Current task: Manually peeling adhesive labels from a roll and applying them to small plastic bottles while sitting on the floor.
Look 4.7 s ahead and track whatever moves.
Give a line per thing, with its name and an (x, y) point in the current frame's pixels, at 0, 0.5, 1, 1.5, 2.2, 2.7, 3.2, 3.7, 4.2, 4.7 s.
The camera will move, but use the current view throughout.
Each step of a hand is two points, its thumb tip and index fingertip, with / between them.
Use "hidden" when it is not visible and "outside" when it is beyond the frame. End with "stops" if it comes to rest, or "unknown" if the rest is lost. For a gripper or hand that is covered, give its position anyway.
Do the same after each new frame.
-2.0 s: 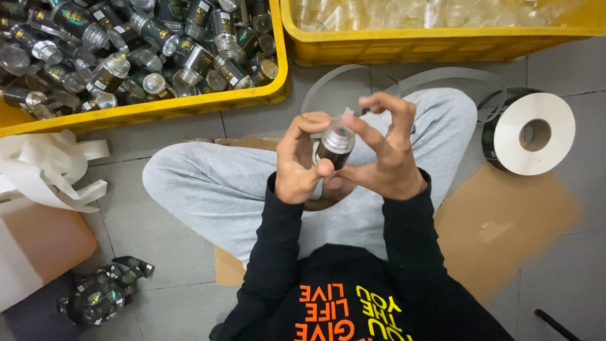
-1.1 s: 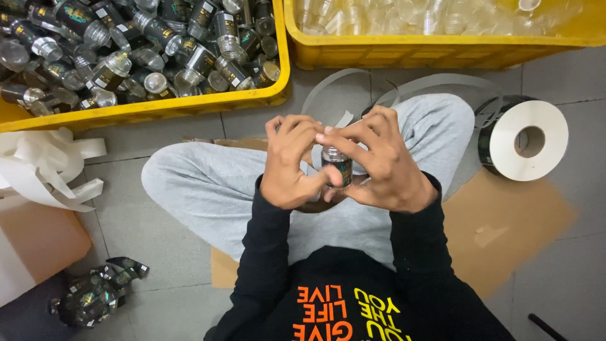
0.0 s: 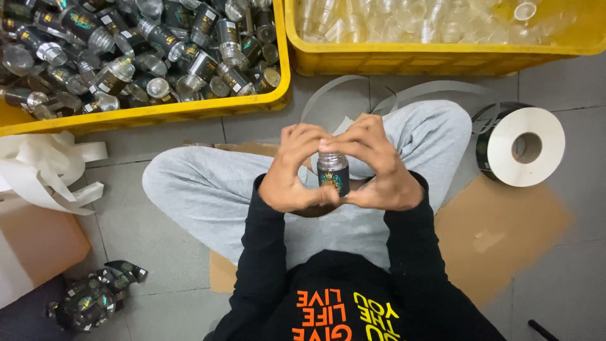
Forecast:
small clear bottle with black label: (332, 172) (332, 167) (334, 161) (329, 160) (327, 169) (328, 170) (333, 168) (329, 168) (329, 167) (330, 176)
left hand: (341, 206)/(338, 152) (339, 176)/(337, 147) (311, 161)/(346, 139) (331, 177)/(343, 140) (339, 215)/(348, 146) (344, 214)/(347, 148) (336, 179)/(318, 125) (346, 198)/(325, 134) (342, 188)/(322, 134) (331, 206)/(329, 141)
right hand: (319, 198)/(323, 148) (316, 179)/(318, 140) (319, 196)/(326, 131) (315, 182)/(323, 133) (315, 187)/(322, 140) (317, 185)/(321, 145) (326, 174)/(325, 141) (312, 190)/(322, 145) (320, 174)/(321, 143) (317, 187)/(324, 153)

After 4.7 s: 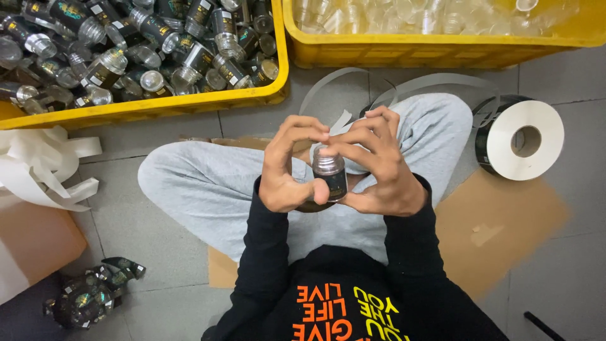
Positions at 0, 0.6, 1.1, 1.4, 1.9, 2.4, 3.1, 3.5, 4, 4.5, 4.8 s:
small clear bottle with black label: (329, 174) (327, 178) (329, 178) (331, 175) (324, 175) (317, 176) (318, 165) (318, 166) (316, 170) (168, 16) (222, 26)
left hand: (331, 205)/(328, 138) (321, 205)/(325, 138) (335, 202)/(326, 151) (345, 210)/(326, 149) (341, 195)/(321, 150) (322, 166)/(313, 151) (317, 191)/(310, 144) (318, 174)/(311, 147) (318, 174)/(308, 155) (224, 94)/(213, 78) (284, 119)/(279, 112)
right hand: (316, 185)/(323, 150) (311, 197)/(319, 144) (313, 186)/(322, 147) (317, 183)/(323, 143) (312, 196)/(318, 145) (311, 204)/(313, 144) (325, 206)/(307, 128) (326, 210)/(307, 133) (327, 209)/(308, 135) (337, 172)/(347, 119) (341, 165)/(350, 124)

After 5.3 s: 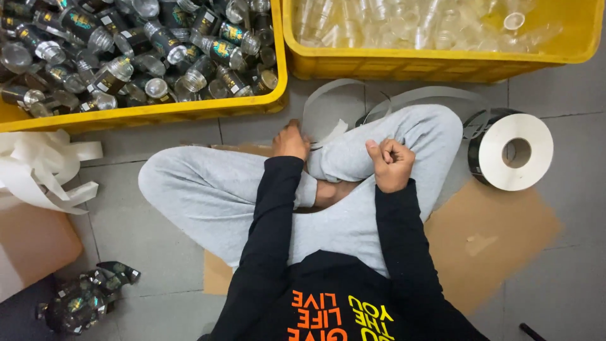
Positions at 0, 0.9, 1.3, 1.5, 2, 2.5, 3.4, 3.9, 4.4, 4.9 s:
strip of labels on white backing: (407, 97) (355, 86) (374, 96) (385, 105) (426, 122) (397, 149) (394, 142) (387, 154) (389, 165) (379, 152)
black adhesive label: hidden (358, 85) (377, 92) (390, 99) (427, 122) (396, 149) (393, 143) (384, 155) (384, 166) (349, 155)
left hand: (305, 136)/(296, 126) (311, 139)/(306, 120) (340, 157)/(342, 138) (354, 168)/(355, 149) (334, 169)/(334, 152) (322, 186)/(319, 172) (349, 196)/(340, 189) (351, 179)/(348, 169) (370, 188)/(370, 167) (346, 155)/(348, 155)
right hand: (367, 139)/(387, 165) (436, 85)/(440, 71) (424, 92)/(443, 82) (419, 86)/(436, 77) (532, 92)/(582, 90) (479, 109)/(533, 89) (355, 169)/(372, 156) (357, 179)/(364, 172) (362, 176)/(380, 167) (362, 174)/(387, 168)

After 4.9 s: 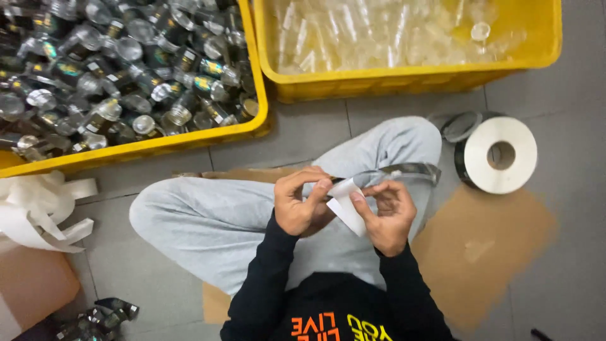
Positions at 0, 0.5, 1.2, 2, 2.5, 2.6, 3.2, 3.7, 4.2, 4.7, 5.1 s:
strip of labels on white backing: (365, 176) (358, 166) (352, 151) (334, 155) stops
black adhesive label: (336, 181) (232, 166) (324, 199) (344, 199) (336, 195) (334, 194) (295, 190) (297, 193) (305, 197) (308, 195) (294, 189)
yellow crate of clear bottles: (402, 38) (402, 38) (402, 38) (402, 38) (402, 38) (402, 38) (402, 38) (405, 44) (405, 57) (405, 62) (396, 42)
left hand: (331, 182)/(333, 181) (224, 168)/(234, 169) (305, 189)/(304, 177) (345, 214)/(339, 180) (335, 210)/(335, 182) (330, 200)/(332, 183) (292, 190)/(291, 165) (292, 195)/(289, 166) (300, 194)/(299, 167) (301, 190)/(298, 157) (283, 186)/(278, 154)
right hand: (352, 197)/(375, 190) (356, 187)/(369, 186) (333, 197)/(340, 177) (334, 212)/(344, 168) (327, 217)/(338, 159) (324, 215)/(334, 156) (323, 193)/(328, 129) (328, 119)/(347, 84) (340, 127)/(350, 105) (347, 136)/(339, 114) (352, 95)/(357, 71)

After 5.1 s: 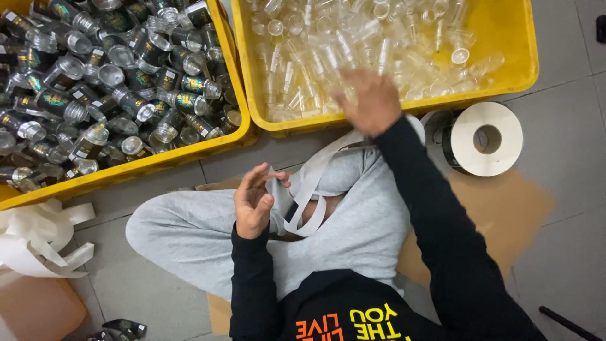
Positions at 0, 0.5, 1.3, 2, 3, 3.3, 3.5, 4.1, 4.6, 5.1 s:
black adhesive label: (283, 198) (273, 198) (240, 179) (243, 176) (242, 198) (250, 205) (245, 206) (248, 186) (252, 182) (254, 182)
small clear plastic bottle: hidden (364, 20) (302, 87) (280, 148) (293, 159) (285, 159) (287, 157) (287, 162) stops
left hand: (272, 196)/(265, 162) (263, 197)/(257, 165) (246, 191)/(226, 148) (257, 201)/(238, 164) (255, 220)/(232, 186) (267, 226)/(245, 195) (262, 227)/(242, 196) (266, 204)/(245, 182) (268, 199)/(255, 177) (269, 200)/(257, 177)
right hand: (337, 96)/(341, 71) (350, 43)/(346, 31) (303, 123)/(308, 45) (293, 204)/(282, 107) (301, 194)/(286, 122) (294, 196)/(271, 121) (290, 188)/(273, 117) (296, 188)/(277, 124) (297, 190)/(273, 130) (296, 189)/(272, 129)

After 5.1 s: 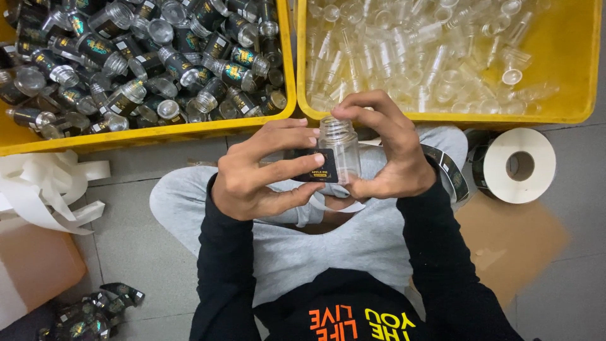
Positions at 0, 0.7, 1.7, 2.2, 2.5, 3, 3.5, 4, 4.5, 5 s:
black adhesive label: (311, 165) (312, 165) (318, 166) (320, 165) (327, 162) (334, 153) (333, 155) (339, 174) (336, 147) (341, 145)
small clear plastic bottle: (339, 152) (339, 152) (342, 154) (348, 158) (355, 151) (363, 148) (359, 161) (354, 170) (357, 143) (349, 136)
left hand: (319, 186)/(320, 160) (318, 187)/(321, 161) (320, 189)/(319, 163) (279, 154)/(321, 121) (284, 162)/(319, 141) (313, 146)/(326, 117) (318, 142)/(317, 135) (332, 155)/(330, 150) (328, 141)/(317, 139) (330, 141)/(308, 142)
right hand: (344, 178)/(338, 113) (342, 180)/(338, 115) (346, 186)/(341, 118) (349, 184)/(350, 122) (352, 180)/(360, 118) (354, 178)/(375, 114) (352, 194)/(370, 132) (339, 194)/(363, 146) (331, 184)/(372, 90) (338, 145)/(344, 103)

